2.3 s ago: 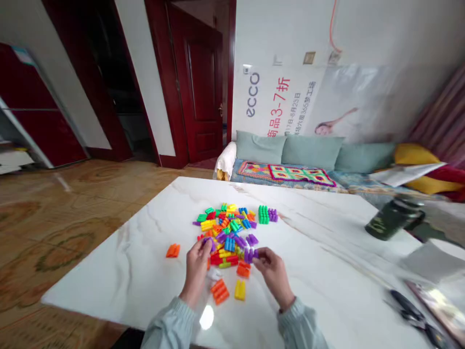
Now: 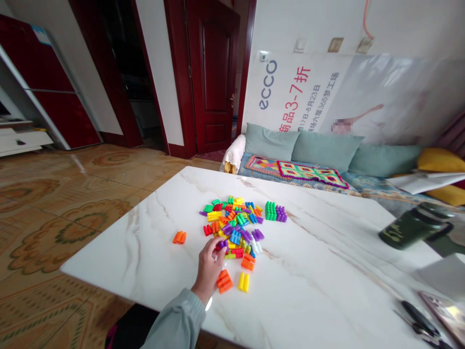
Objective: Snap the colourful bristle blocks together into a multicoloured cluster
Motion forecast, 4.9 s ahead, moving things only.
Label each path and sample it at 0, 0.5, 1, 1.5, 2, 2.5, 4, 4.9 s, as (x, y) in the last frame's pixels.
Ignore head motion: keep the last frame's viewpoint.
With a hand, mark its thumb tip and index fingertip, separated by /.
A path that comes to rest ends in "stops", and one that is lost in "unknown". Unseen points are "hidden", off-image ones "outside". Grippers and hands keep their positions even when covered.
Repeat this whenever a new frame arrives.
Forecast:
purple block: (221, 246) (222, 247) (223, 243) (225, 242) (234, 266) stops
orange block: (248, 262) (248, 262) (248, 262) (248, 262) (247, 263) (253, 260) (271, 228) (270, 220)

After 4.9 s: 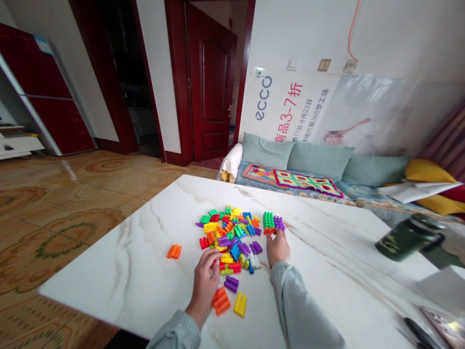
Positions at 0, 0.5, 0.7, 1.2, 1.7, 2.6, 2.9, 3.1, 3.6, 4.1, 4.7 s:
orange block: (269, 232) (268, 231) (268, 231) (268, 231) (268, 231) (268, 231) (268, 231) (268, 231) (264, 237) (249, 240) (249, 240)
orange block: hidden hidden hidden (218, 228) (250, 237) (253, 251) (226, 270) (217, 260) (219, 260) (226, 266) (261, 238)
left hand: (217, 261)/(223, 256) (215, 262)/(222, 256) (211, 251)/(219, 241) (216, 233)/(222, 227) (253, 242)/(248, 239) (253, 256)/(251, 253) (225, 274)/(223, 271) (217, 268)/(217, 266) (219, 268)/(218, 265) (223, 272)/(223, 264) (225, 272)/(228, 269)
right hand: (269, 232)/(272, 228) (267, 252)/(264, 253) (267, 251)/(264, 253) (267, 252)/(264, 253) (260, 255)/(258, 248) (270, 253)/(265, 248) (274, 245)/(279, 233) (270, 239)/(271, 226) (262, 236)/(263, 233) (225, 277)/(231, 263) (264, 241)/(266, 240)

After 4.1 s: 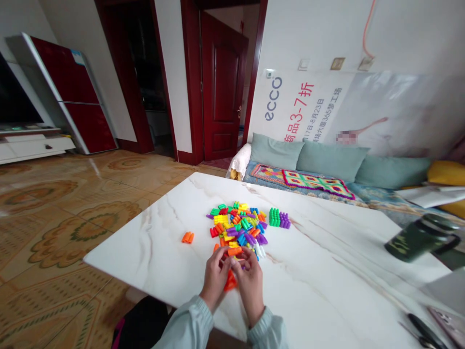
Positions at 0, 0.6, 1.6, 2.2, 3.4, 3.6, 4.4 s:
orange block: (234, 251) (266, 229) (275, 226) stops
orange block: hidden hidden hidden hidden (249, 215) (264, 235) (277, 232)
left hand: (231, 256)/(231, 250) (233, 256)/(235, 254) (231, 255)/(235, 256) (231, 254)/(235, 256) (243, 217)/(245, 215) (259, 234)/(263, 233) (239, 253)/(244, 240)
right hand: (233, 259)/(238, 249) (269, 232)/(271, 232) (280, 228)/(280, 227) (277, 236)/(278, 237) (269, 239)/(269, 238) (270, 239)/(270, 232) (281, 235)/(279, 232)

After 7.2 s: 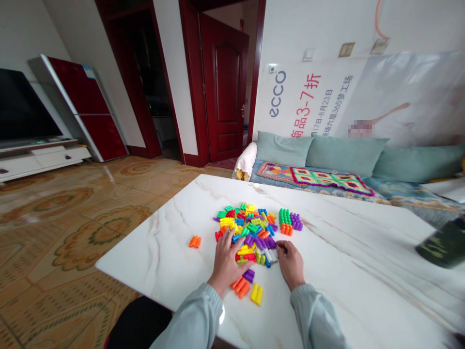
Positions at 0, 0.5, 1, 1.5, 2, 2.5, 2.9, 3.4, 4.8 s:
left hand: (247, 260)/(245, 237) (237, 250)/(240, 246) (243, 255)/(240, 245) (235, 246)/(237, 247) (250, 264)/(251, 247) (243, 252)/(243, 257) (238, 244)/(239, 238) (237, 238)/(240, 238) (252, 256)/(258, 247)

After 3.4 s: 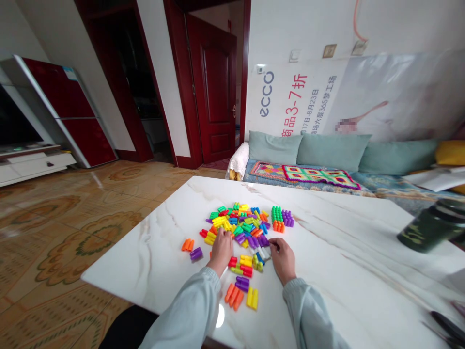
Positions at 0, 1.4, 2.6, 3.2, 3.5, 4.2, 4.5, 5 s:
orange block: hidden (268, 241) (278, 232) hidden hidden (276, 231) stops
orange block: hidden (264, 217) (264, 217) (264, 217) (267, 225) (278, 251) (281, 246) (287, 233)
left hand: (230, 238)/(234, 238) (245, 255)/(250, 246) (225, 260)/(231, 259) stops
right hand: (273, 245)/(269, 243) (271, 244)/(265, 241) (283, 235)/(281, 230) (270, 218)/(267, 217) (263, 214)/(262, 214) (279, 251)/(276, 251) (287, 249)/(281, 245) (291, 237)/(288, 229)

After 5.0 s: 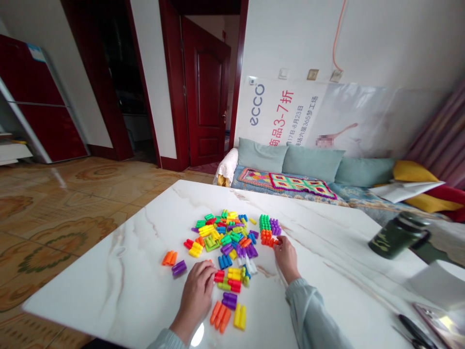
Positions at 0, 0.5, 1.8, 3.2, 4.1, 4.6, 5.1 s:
orange block: (169, 258) (169, 258) (174, 259) hidden (210, 263) (212, 258) (210, 257)
purple block: (179, 269) (179, 269) (183, 267) hidden (224, 264) stops
left hand: (212, 274)/(218, 275) (212, 274)/(218, 275) (193, 267)/(186, 250) (229, 283)/(237, 279) (210, 263)/(214, 250) (210, 259)/(211, 254) (207, 258)/(205, 251)
right hand: (279, 247)/(276, 239) (277, 244)/(274, 236) (256, 258)/(255, 256) (256, 259)/(254, 256) (256, 259)/(254, 257) (256, 259)/(254, 257) (259, 256)/(257, 254)

